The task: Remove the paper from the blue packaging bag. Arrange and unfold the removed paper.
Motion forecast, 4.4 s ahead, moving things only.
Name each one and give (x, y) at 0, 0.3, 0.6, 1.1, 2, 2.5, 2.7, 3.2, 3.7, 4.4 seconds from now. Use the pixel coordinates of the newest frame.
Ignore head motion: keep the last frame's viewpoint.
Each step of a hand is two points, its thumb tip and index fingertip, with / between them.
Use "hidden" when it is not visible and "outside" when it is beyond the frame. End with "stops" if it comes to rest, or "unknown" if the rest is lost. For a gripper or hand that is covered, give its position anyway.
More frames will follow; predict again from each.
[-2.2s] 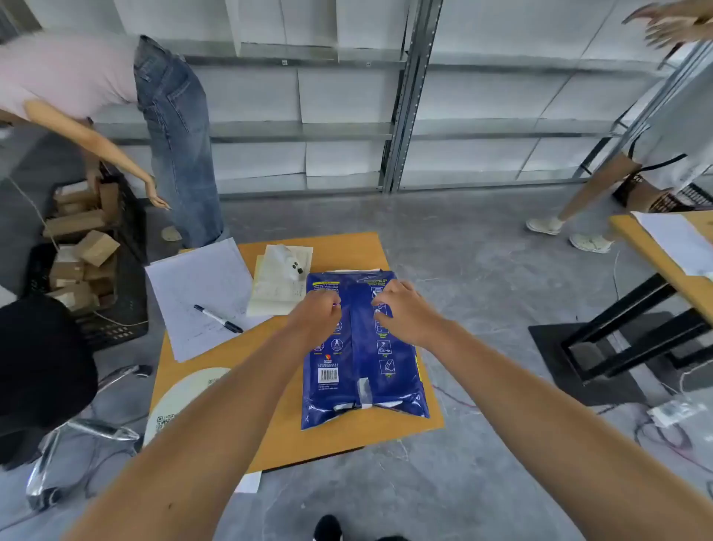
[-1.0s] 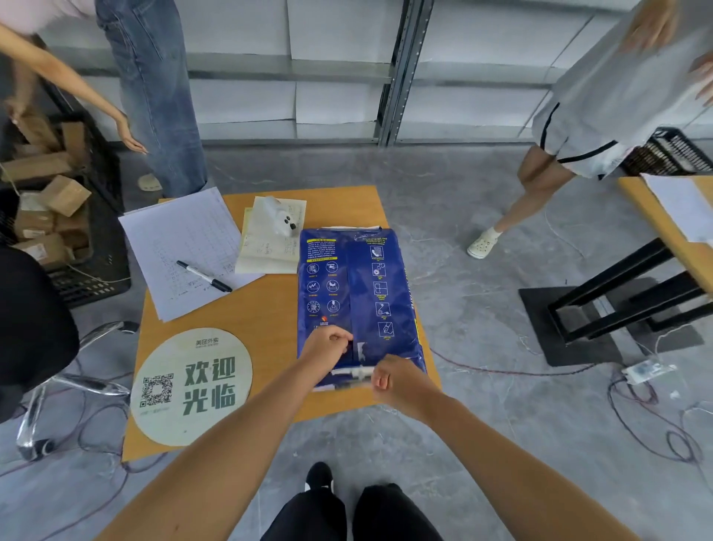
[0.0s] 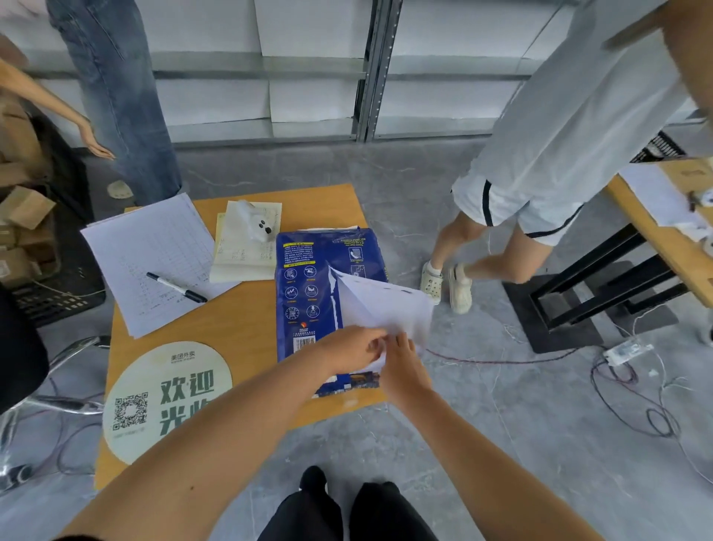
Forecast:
stack of blank white paper: hidden (347, 341) (347, 341) (347, 341) (343, 344) (341, 348) (338, 352) (341, 358) (342, 367) (343, 384)
left hand: (380, 345)/(382, 346) (348, 347)/(330, 352) (290, 352)/(290, 350) (282, 376)/(282, 377) (282, 382)/(290, 387) (287, 373)/(290, 375) (289, 374)/(287, 379) (292, 387)/(287, 398) (295, 379)/(292, 388) (307, 378)/(307, 370)
right hand: (393, 370)/(382, 342) (405, 355)/(403, 341) (403, 345)/(402, 351) (401, 356)/(397, 356) (386, 349)/(394, 348) (394, 361)/(395, 361) (395, 361)/(403, 368) (399, 377)/(397, 372) (385, 367)/(387, 366) (378, 369)/(377, 370)

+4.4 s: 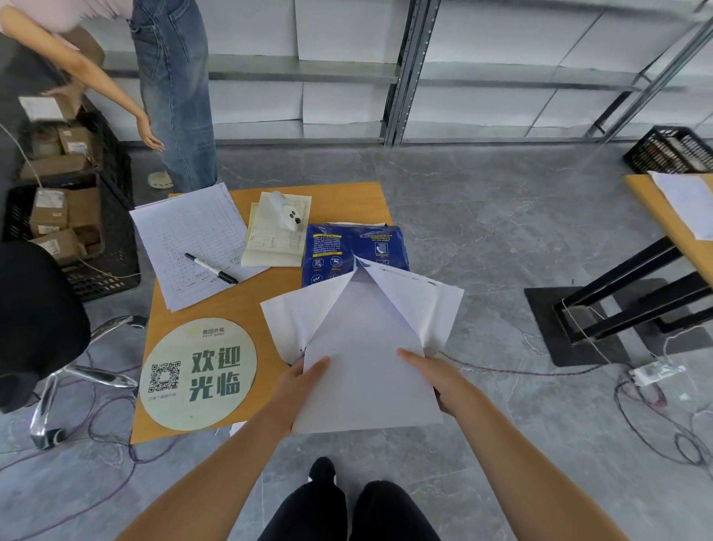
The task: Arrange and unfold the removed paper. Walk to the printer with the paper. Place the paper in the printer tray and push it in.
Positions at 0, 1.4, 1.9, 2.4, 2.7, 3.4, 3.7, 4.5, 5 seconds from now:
stack of blank white paper: (364, 357) (490, 453) outside hidden hidden hidden hidden hidden hidden
left hand: (328, 358)/(327, 352) (421, 427)/(416, 390) outside unknown
right hand: (396, 356)/(395, 358) (581, 484)/(574, 452) outside unknown

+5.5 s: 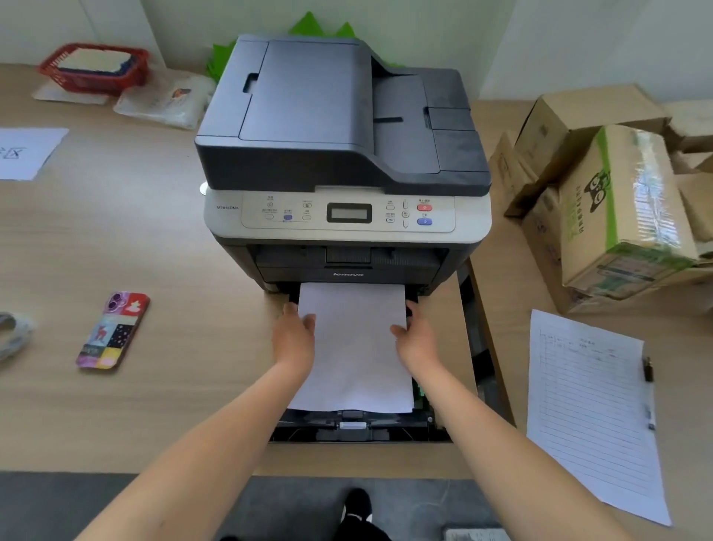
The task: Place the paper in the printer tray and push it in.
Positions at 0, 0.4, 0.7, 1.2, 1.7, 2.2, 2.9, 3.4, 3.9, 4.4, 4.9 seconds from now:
black printer paper tray: (353, 368) (353, 368) (353, 368) (353, 368) (353, 368) (353, 368) (353, 368) (353, 368) (352, 362) (350, 323) (351, 295)
left hand: (309, 314)/(296, 311) (333, 377)/(284, 320) (332, 400)/(288, 327) (295, 368)/(281, 343) (268, 386)/(280, 361) (275, 389)/(284, 356) (279, 400)/(285, 364) (306, 382)/(296, 353) (322, 446)/(324, 368) (329, 359)/(318, 373) (320, 318)/(326, 302)
right hand: (395, 328)/(403, 302) (360, 375)/(392, 308) (373, 399)/(403, 323) (404, 369)/(427, 343) (437, 383)/(423, 362) (430, 387)/(422, 359) (422, 388)/(412, 389) (420, 378)/(420, 360) (390, 452)/(400, 371) (396, 367)/(402, 373) (405, 325)/(393, 305)

